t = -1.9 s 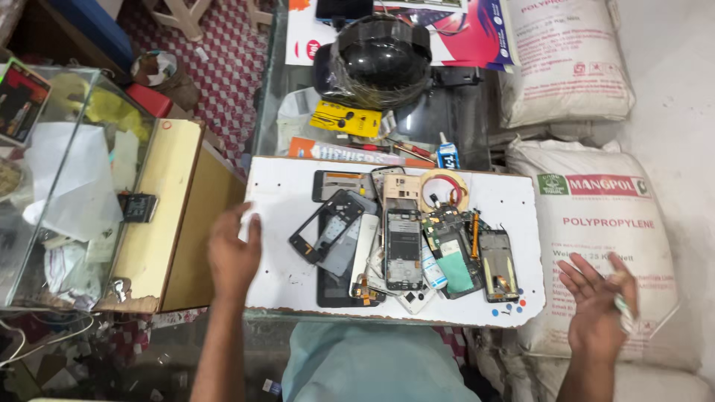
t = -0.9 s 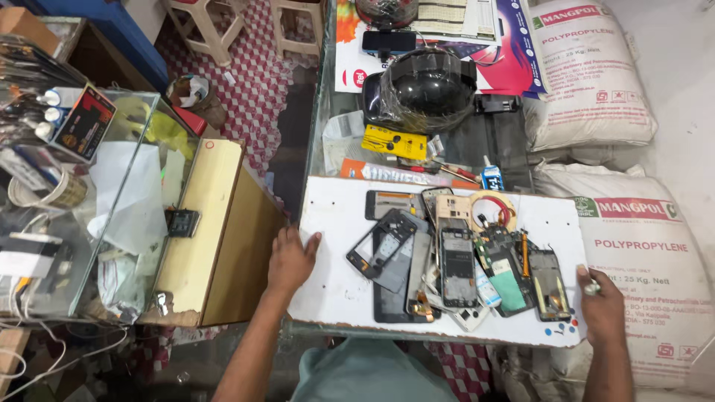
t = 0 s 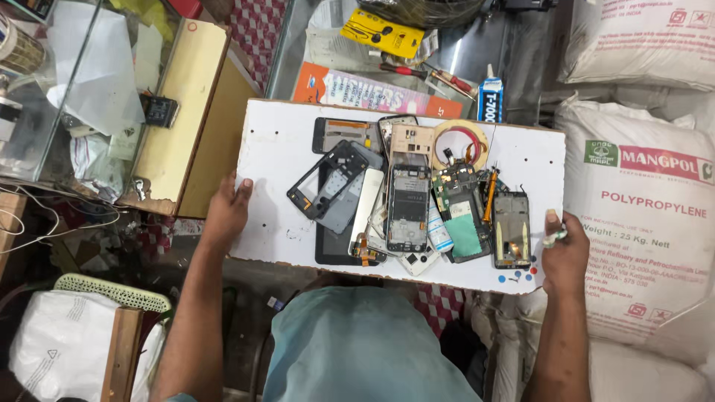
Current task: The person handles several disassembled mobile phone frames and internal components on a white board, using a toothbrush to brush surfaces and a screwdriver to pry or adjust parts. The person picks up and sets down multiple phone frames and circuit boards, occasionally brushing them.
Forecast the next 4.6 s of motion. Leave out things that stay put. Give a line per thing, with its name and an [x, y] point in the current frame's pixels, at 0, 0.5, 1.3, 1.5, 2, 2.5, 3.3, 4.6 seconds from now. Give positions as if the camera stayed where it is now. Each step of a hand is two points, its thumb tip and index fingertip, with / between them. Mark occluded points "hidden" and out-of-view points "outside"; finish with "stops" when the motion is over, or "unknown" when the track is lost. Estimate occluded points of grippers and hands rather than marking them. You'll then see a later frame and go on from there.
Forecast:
white board: [398, 195] [375, 211] [305, 353] [306, 370] [331, 338] [320, 366] [327, 368] [317, 365]
green and white toothbrush: [555, 236] [554, 267] outside outside [440, 388] outside [422, 401] [403, 394]
left hand: [251, 174]/[242, 165] [214, 193]/[215, 178] [155, 337]/[156, 316] [166, 356]/[168, 337] [231, 328]/[230, 315] [226, 359]/[228, 346] [232, 366]/[229, 353] [232, 357]/[230, 350]
right hand: [551, 202]/[545, 203] [547, 233]/[542, 230] [461, 394]/[464, 384] outside/[463, 400] [435, 361]/[438, 358] [409, 389]/[413, 383] [414, 387]/[419, 382] [400, 377]/[407, 376]

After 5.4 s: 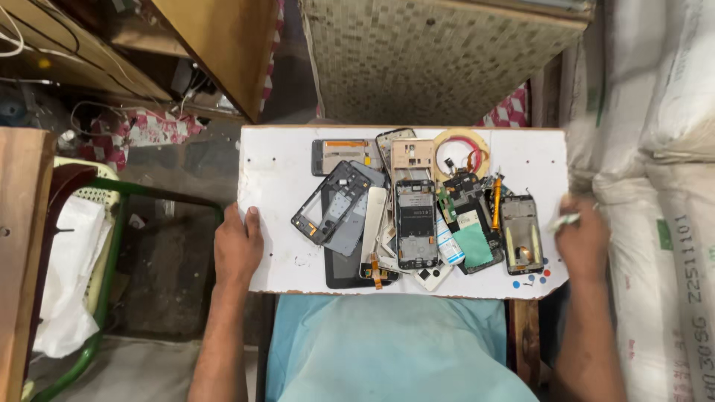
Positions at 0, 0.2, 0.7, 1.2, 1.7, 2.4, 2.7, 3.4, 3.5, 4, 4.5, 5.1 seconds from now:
white board: [403, 211] [403, 211] [404, 217] [399, 227] [402, 236] [414, 245] [415, 243] [412, 256] [413, 261] [421, 274] [429, 266] [419, 260]
green and white toothbrush: [566, 220] [563, 165] [567, 167] [574, 178] [606, 197] [513, 262] [631, 244] [599, 241] [601, 250] [627, 273] [665, 280] [616, 256]
left hand: [254, 203]/[244, 201] [248, 209]/[238, 205] [246, 191]/[214, 182] [336, 94]/[326, 102] [355, 121]/[334, 140] [369, 140]/[348, 157] [356, 136]/[341, 152] [351, 150]/[336, 169] [357, 154]/[339, 172] [375, 167]/[349, 187] [392, 162]/[372, 176] [371, 159]/[355, 171]
right hand: [564, 200]/[566, 190] [571, 159]/[570, 131] [565, 147]/[569, 143] [580, 156]/[577, 154] [614, 163]/[612, 154] [486, 244]/[502, 217] [616, 207]/[621, 198] [600, 213]/[597, 207] [606, 216]/[601, 214] [635, 239]/[624, 241] [650, 242]/[636, 241] [614, 226]/[616, 225]

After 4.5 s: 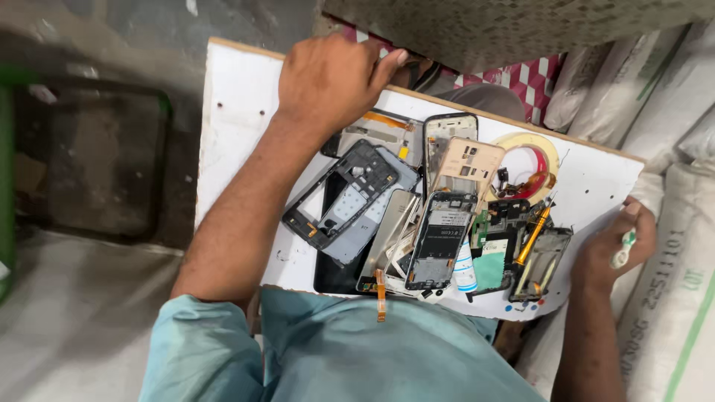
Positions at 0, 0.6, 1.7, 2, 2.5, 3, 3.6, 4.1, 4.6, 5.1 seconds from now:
white board: [407, 194] [400, 189] [416, 198] [419, 204] stops
green and white toothbrush: [626, 246] [594, 216] [444, 225] [440, 224] [435, 227] [493, 237] [411, 196] [489, 254] [516, 214] [472, 159]
phone frame with black battery: [440, 240] [440, 240] [448, 226] [450, 222] [455, 211] [506, 208] [440, 136] [441, 160] [444, 183] [452, 184]
rose gold phone frame: [465, 171] [465, 171] [465, 171] [465, 171] [465, 171] [438, 202] [440, 223] stops
left hand: [399, 56]/[365, 69] [371, 43]/[342, 56] [384, 49]/[363, 44] [402, 59]/[385, 44] [419, 110]/[408, 88] [416, 147]/[423, 107] [411, 152]/[448, 78] [380, 114]/[449, 34] [391, 156]/[463, 80] [397, 163]/[457, 90]
right hand: [634, 210]/[614, 202] [609, 188]/[606, 185] [389, 226]/[487, 171] [401, 214]/[481, 169] [420, 206]/[458, 168] [498, 197]/[518, 175] [413, 160]/[426, 133] [471, 198]/[487, 151] [512, 206]/[575, 142] [482, 175]/[490, 128]

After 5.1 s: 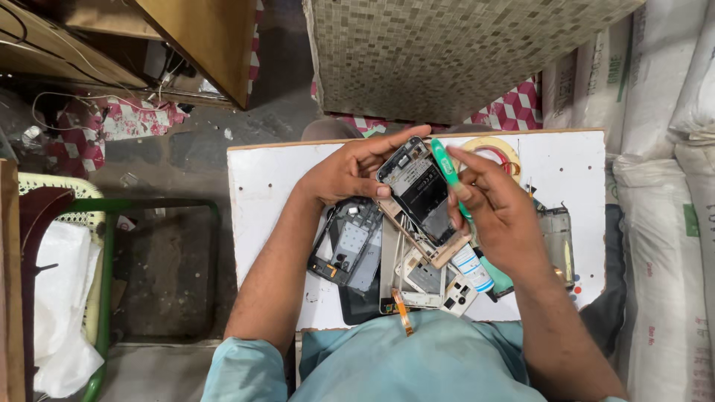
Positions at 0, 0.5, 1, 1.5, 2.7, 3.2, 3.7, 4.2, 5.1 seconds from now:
white board: [418, 229] [418, 229] [418, 229] [411, 221] [420, 229] [420, 229] [420, 229] [417, 229] [398, 236]
green and white toothbrush: [450, 179] [541, 213] [681, 172] [598, 169] [422, 205] [427, 204] [449, 223] [444, 234] hidden
phone frame with black battery: [422, 193] [424, 186] [422, 179] [412, 176] [414, 204] [416, 198] [443, 209] [440, 223] [451, 234]
left hand: [388, 197]/[422, 131] [390, 188]/[423, 120] [399, 182]/[425, 119] [390, 186]/[411, 117] [378, 222]/[415, 159] [383, 219]/[418, 149] [384, 180]/[394, 122] [387, 153]/[374, 140] [386, 154]/[375, 144]
right hand: [463, 189]/[457, 150] [529, 193]/[537, 170] [636, 155]/[629, 148] [600, 127]/[604, 124] [444, 214]/[439, 208] [407, 233]/[435, 174] [441, 250]/[470, 194] [436, 261]/[465, 207] unknown

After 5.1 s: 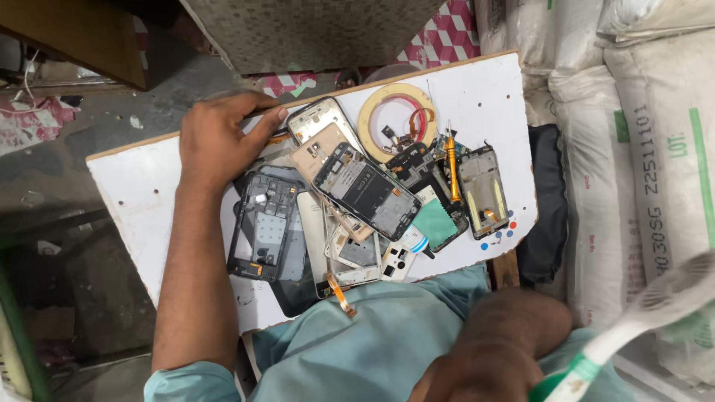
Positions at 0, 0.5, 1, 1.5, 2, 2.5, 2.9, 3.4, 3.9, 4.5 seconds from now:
white board: [326, 201] [325, 201] [329, 200] [340, 198] [343, 199] [339, 199] [336, 199] [337, 199] [355, 201] [355, 201]
green and white toothbrush: hidden hidden [548, 325] [547, 325] [614, 382] [664, 286] [534, 182] [523, 162] [495, 185] [412, 163]
grey phone frame with yellow strips: [484, 192] [484, 192] [484, 192] [484, 192] [484, 192] [484, 192] [484, 192] [498, 198] [438, 220] [354, 222]
left hand: [286, 112]/[273, 101] [286, 112]/[275, 101] [286, 113]/[276, 104] [288, 114]/[277, 104] [293, 115]/[280, 105] [293, 116]/[280, 105] [288, 114]/[277, 102] [291, 114]/[280, 104] [285, 120]/[282, 110] [334, 229]/[363, 151]

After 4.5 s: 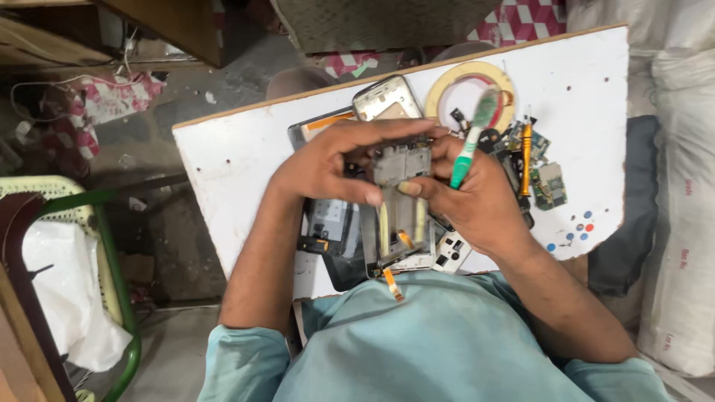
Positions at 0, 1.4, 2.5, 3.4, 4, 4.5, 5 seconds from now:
green and white toothbrush: [471, 140] [471, 172] [456, 187] stops
phone frame with black battery: [432, 174] [432, 174] [432, 174] [578, 152] [522, 169] stops
grey phone frame with yellow strips: [402, 199] [380, 192] [339, 162] [334, 167] [324, 184] [323, 193] [320, 193]
rose gold phone frame: [395, 154] [395, 154] [395, 154] [395, 154] [395, 154] [473, 164] [560, 142]
orange screwdriver: [525, 159] [525, 159] [481, 220] [608, 219] [585, 244] [564, 266] [560, 224]
left hand: [381, 206]/[418, 128] [368, 179]/[385, 122] [342, 116]/[341, 106] [331, 108]/[337, 108] [314, 129]/[326, 123] [328, 146]/[335, 138] [339, 157]/[340, 139]
right hand: [409, 187]/[417, 173] [478, 206]/[483, 182] [450, 240]/[468, 190] [593, 213]/[597, 199] [431, 242]/[444, 201] [546, 227]/[544, 217] [561, 209]/[569, 196]

